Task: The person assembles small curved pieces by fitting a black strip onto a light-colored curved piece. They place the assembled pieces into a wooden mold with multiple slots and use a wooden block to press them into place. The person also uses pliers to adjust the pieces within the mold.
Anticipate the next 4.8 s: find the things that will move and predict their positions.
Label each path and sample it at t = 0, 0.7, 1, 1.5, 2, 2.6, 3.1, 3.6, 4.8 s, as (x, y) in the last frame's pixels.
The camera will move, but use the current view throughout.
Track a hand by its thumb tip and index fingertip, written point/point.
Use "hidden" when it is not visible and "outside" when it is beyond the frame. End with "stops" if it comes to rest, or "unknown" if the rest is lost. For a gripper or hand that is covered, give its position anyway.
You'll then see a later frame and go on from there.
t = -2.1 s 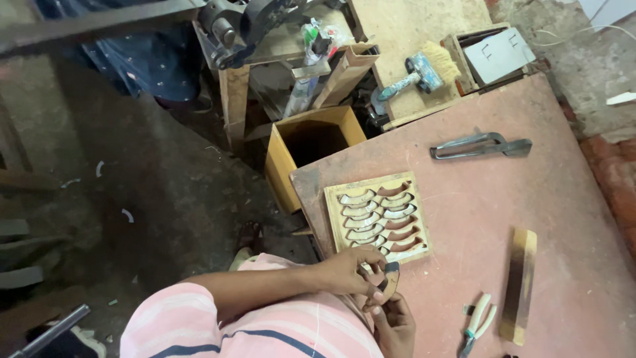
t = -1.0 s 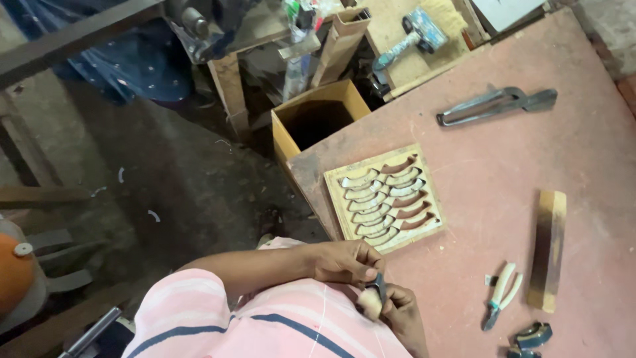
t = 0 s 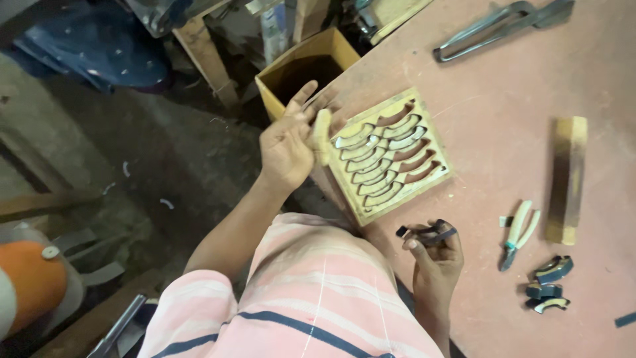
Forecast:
wooden mold with curved slots: (385, 157) (385, 157) (385, 157) (390, 134) (396, 135) (395, 137) (411, 116) (371, 126) (355, 136)
long wooden block: (566, 180) (566, 180) (566, 180) (566, 180) (566, 180) (566, 180) (566, 180) (566, 180) (557, 165)
bent black strip: (427, 234) (414, 236) (445, 244) (455, 204) (429, 141) (429, 165) (399, 171) (399, 170) (413, 167)
light curved wooden piece: (321, 136) (357, 140) (378, 174) (409, 225) stops
left hand: (302, 117)/(314, 84) (350, 152)/(367, 105) (409, 232)/(426, 229) (347, 130)/(348, 101) (346, 135)/(349, 109) (355, 125)/(365, 101) (371, 181)/(382, 168) (369, 183)/(370, 178) (378, 175)/(374, 175)
right hand: (410, 239)/(430, 220) (407, 236)/(421, 235) (437, 242)/(448, 246) (448, 212)/(464, 203) (419, 151)/(429, 135) (431, 176)/(439, 159) (403, 190)/(397, 167) (403, 191)/(395, 165) (544, 166)/(567, 175)

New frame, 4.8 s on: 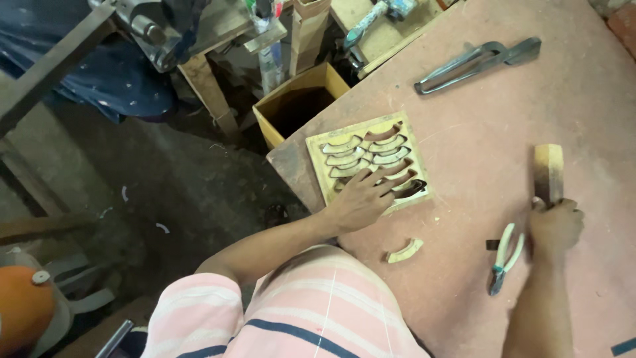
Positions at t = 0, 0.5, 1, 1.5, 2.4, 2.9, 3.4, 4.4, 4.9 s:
wooden mold with curved slots: (369, 167) (372, 168) (372, 175) (373, 174) (381, 171) (381, 174) (383, 177) (378, 172) (377, 170)
long wooden block: (549, 199) (461, 235) (455, 226) (445, 224) (547, 259) (503, 283) (535, 272) (513, 239) (517, 242)
left hand: (383, 202)/(379, 202) (388, 208)/(384, 203) (389, 208)/(392, 204) (389, 210)/(390, 203) (391, 209)/(416, 200) (396, 208)/(413, 201) (395, 211)/(413, 204) (390, 212)/(396, 206) (390, 205)/(407, 195)
right hand: (536, 199)/(557, 208) (458, 238)/(458, 227) (436, 248)/(465, 210) (430, 254)/(451, 214) (494, 262)/(517, 239) (497, 278)/(498, 266) (519, 249)/(528, 243) (511, 218)/(517, 221) (509, 228)/(518, 226)

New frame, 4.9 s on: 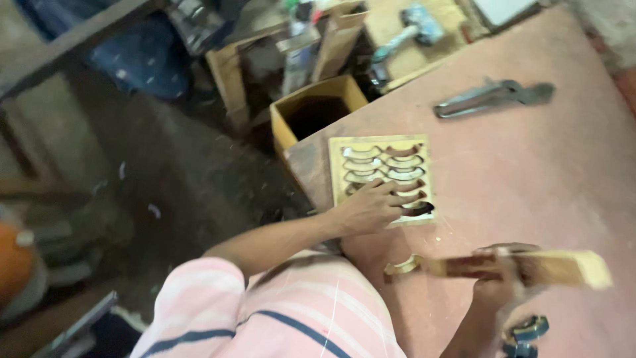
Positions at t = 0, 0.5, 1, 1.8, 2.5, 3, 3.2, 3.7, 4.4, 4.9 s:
wooden mold with curved slots: (382, 181) (380, 180) (378, 168) (372, 157) (377, 152) stops
long wooden block: (512, 267) (505, 194) (533, 208) (541, 216) (480, 297) (484, 304) (482, 303) (439, 226) (424, 229) (416, 230)
light curved wooden piece: (403, 266) (403, 266) (403, 266) (403, 266) (399, 234) (406, 184) (416, 188) (408, 193) (403, 196) (399, 195)
left hand: (391, 218)/(409, 210) (392, 220)/(415, 209) (379, 209)/(405, 199) (379, 200)/(384, 195) (388, 245)/(402, 231) (405, 188)/(412, 183) (400, 186)/(411, 183) (389, 196)/(401, 189) (387, 198)/(396, 189) (385, 194)/(388, 193)
right hand: (505, 254)/(514, 252) (504, 183)/(510, 185) (521, 193)/(532, 184) (508, 189)/(518, 185) (463, 267)/(472, 270) (471, 273)/(479, 276) (469, 272)/(478, 277) (424, 250)/(460, 237) (415, 252)/(455, 234) (409, 253)/(449, 234)

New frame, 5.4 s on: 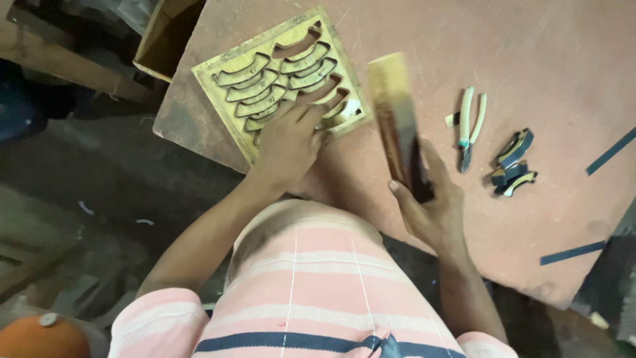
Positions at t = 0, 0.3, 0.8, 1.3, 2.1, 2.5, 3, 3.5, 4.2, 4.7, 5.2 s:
wooden mold with curved slots: (282, 89) (284, 98) (274, 92) (271, 97) (266, 88) (278, 84) (309, 82) (311, 86) stops
long wooden block: (401, 134) (423, 168) (391, 135) (369, 121) (356, 130) (399, 134) (408, 149) (408, 149) (400, 159) (365, 150) (417, 149)
small dark metal piece: (452, 119) (452, 119) (452, 119) (452, 119) (452, 119) (452, 119) (448, 126) (360, 183) (322, 115) (326, 113) (328, 112)
left hand: (327, 137)/(324, 111) (289, 179)/(271, 129) (301, 162)/(273, 121) (299, 159)/(273, 119) (300, 159)/(272, 120) (301, 159)/(274, 118) (306, 152)/(287, 109) (362, 192)/(365, 172) (327, 116)/(330, 107) (329, 118)/(318, 107) (337, 116)/(328, 103)
right hand: (396, 185)/(428, 142) (386, 194)/(397, 176) (361, 179)/(374, 143) (376, 164)/(391, 123) (361, 181)/(373, 146) (387, 178)/(411, 151) (454, 129)/(467, 120) (380, 187)/(377, 180) (377, 190)/(394, 169) (364, 190)/(385, 171) (386, 179)/(401, 168)

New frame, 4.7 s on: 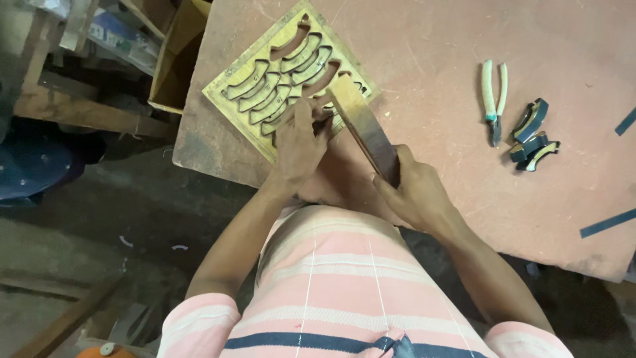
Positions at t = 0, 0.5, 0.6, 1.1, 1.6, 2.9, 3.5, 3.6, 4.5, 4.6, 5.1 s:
wooden mold with curved slots: (290, 87) (290, 87) (290, 87) (290, 87) (290, 87) (290, 87) (290, 87) (290, 87) (274, 102) (273, 94) (271, 103)
long wooden block: (368, 142) (417, 132) (413, 132) (384, 134) (391, 131) (386, 109) (376, 111) (385, 113) (416, 88) stops
white-handled pliers: (494, 102) (494, 102) (494, 102) (494, 102) (494, 102) (494, 102) (494, 102) (494, 102) (494, 104) (500, 90) (413, 134)
small dark metal piece: (324, 113) (325, 112) (331, 109) (340, 100) (343, 95) (336, 95) (335, 98) (342, 96) hidden hidden hidden
left hand: (328, 118)/(314, 109) (334, 115)/(322, 103) (338, 104)/(325, 93) (342, 108)/(331, 100) (338, 104)/(336, 96) (340, 99)/(332, 96) (341, 102)/(326, 89) (341, 102)/(329, 96) (265, 122)/(218, 106) (269, 101)/(227, 90) (283, 84)/(264, 46)
right hand: (373, 181)/(391, 159) (392, 167)/(406, 153) (392, 170)/(407, 158) (379, 166)/(400, 153) (382, 163)/(397, 152) (394, 142)/(409, 120) (390, 149)/(402, 125) (387, 148)/(402, 123) (480, 104)/(495, 81) (484, 98)/(496, 71) (442, 108)/(423, 108)

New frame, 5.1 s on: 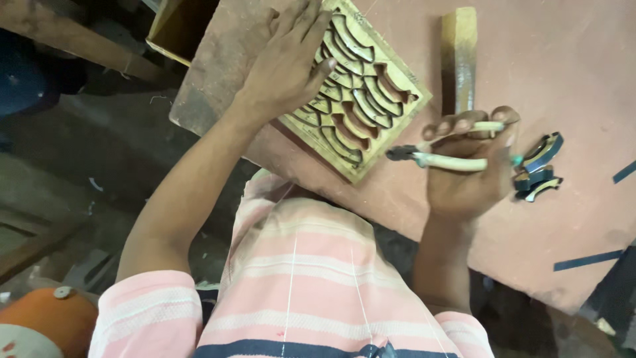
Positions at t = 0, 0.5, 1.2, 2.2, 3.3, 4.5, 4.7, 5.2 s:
white-handled pliers: (445, 149) (352, 133) (371, 137) (368, 132) (372, 136) (376, 138) (374, 138) (366, 125)
left hand: (331, 61)/(322, 12) (326, 64)/(321, 24) (318, 65)/(319, 20) (324, 70)/(317, 20) (328, 75)/(327, 31) (326, 79)/(328, 32) stops
right hand: (514, 136)/(490, 131) (412, 172)/(394, 141) (436, 178)/(424, 145) (440, 149)/(411, 141) (440, 149)/(411, 121) (450, 162)/(424, 144) (444, 146)/(415, 142) (426, 123)/(400, 124)

